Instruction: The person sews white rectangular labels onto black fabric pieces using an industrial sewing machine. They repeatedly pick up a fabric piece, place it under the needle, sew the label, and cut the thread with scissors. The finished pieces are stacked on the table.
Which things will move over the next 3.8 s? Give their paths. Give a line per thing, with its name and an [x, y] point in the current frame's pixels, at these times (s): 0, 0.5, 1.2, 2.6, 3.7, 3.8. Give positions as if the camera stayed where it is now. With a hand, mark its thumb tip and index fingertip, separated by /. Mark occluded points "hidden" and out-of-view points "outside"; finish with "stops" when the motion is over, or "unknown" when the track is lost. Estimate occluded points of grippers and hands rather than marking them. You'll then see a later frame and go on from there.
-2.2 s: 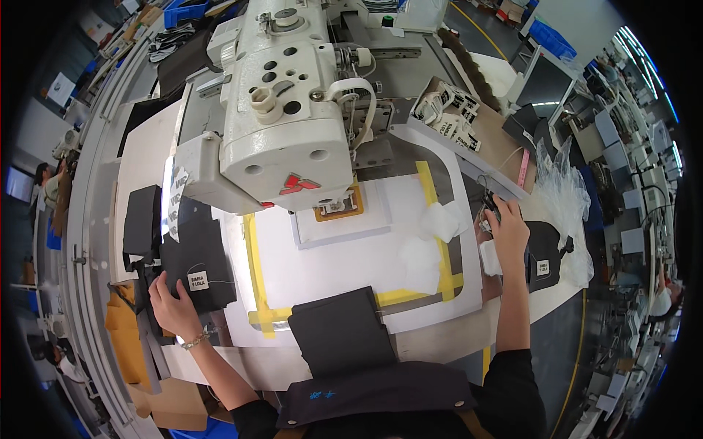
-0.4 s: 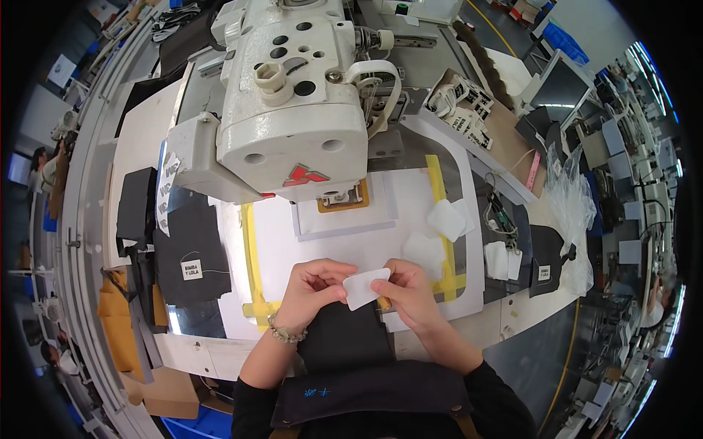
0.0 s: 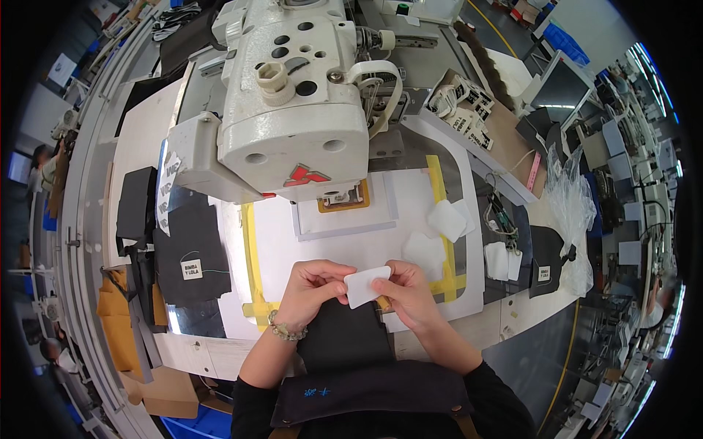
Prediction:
white backing sheet: [367, 285] [368, 284] [369, 277] [390, 269] [372, 283] [372, 283]
left hand: [345, 286]/[351, 270] [354, 285]/[342, 282] [351, 270]/[344, 265] [369, 281]/[373, 267] [364, 280]/[367, 258] [363, 281]/[366, 259]
right hand: [372, 280]/[380, 287] [374, 290]/[374, 282] [387, 280]/[385, 261] [400, 262]/[401, 275] [399, 279]/[391, 285] [398, 280]/[389, 286]

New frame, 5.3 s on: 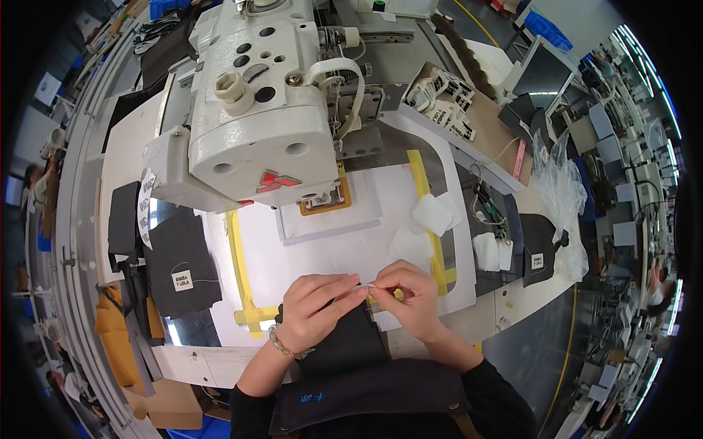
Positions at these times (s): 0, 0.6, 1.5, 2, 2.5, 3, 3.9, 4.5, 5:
white backing sheet: [367, 286] [359, 287] [350, 281] [349, 277] [348, 277] [347, 278] [350, 272] [301, 243] [335, 237]
white backing sheet: hidden hidden hidden hidden hidden hidden [355, 273] [403, 252] hidden
left hand: [350, 297]/[363, 291] [354, 304]/[356, 298] [355, 296]/[353, 290] [355, 296]/[352, 290] [350, 291]/[353, 291] [349, 288]/[351, 288] [355, 289]/[349, 271] [294, 251]/[293, 247] [325, 249]/[326, 242]
right hand: [370, 293]/[373, 289] [374, 295]/[375, 296] [368, 299]/[364, 289] [362, 308]/[360, 290] [364, 304]/[361, 289] [360, 308]/[358, 289] [355, 298]/[361, 278] [390, 253]/[396, 237] [350, 239]/[349, 235]

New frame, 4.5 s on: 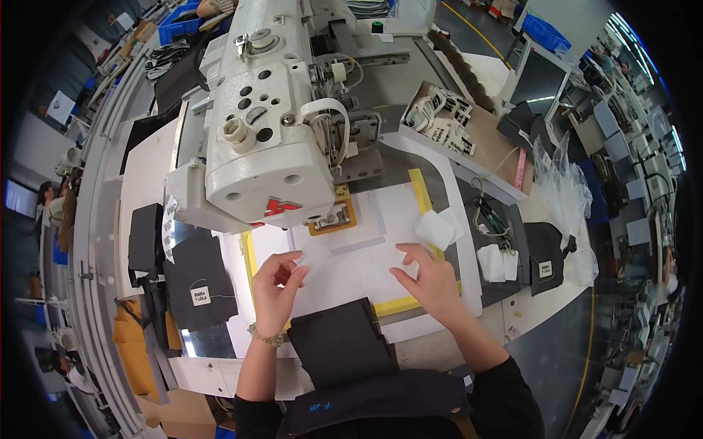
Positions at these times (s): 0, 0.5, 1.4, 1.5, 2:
white backing sheet: [311, 261] [343, 255] [334, 232] [334, 230] [334, 222]
left hand: [304, 269]/[303, 266] [333, 267]/[334, 260] [341, 275]/[327, 232] [341, 274]/[326, 231] [345, 279]/[331, 234]
right hand: [395, 269]/[400, 253] [357, 256]/[355, 252] [355, 249]/[349, 228] stops

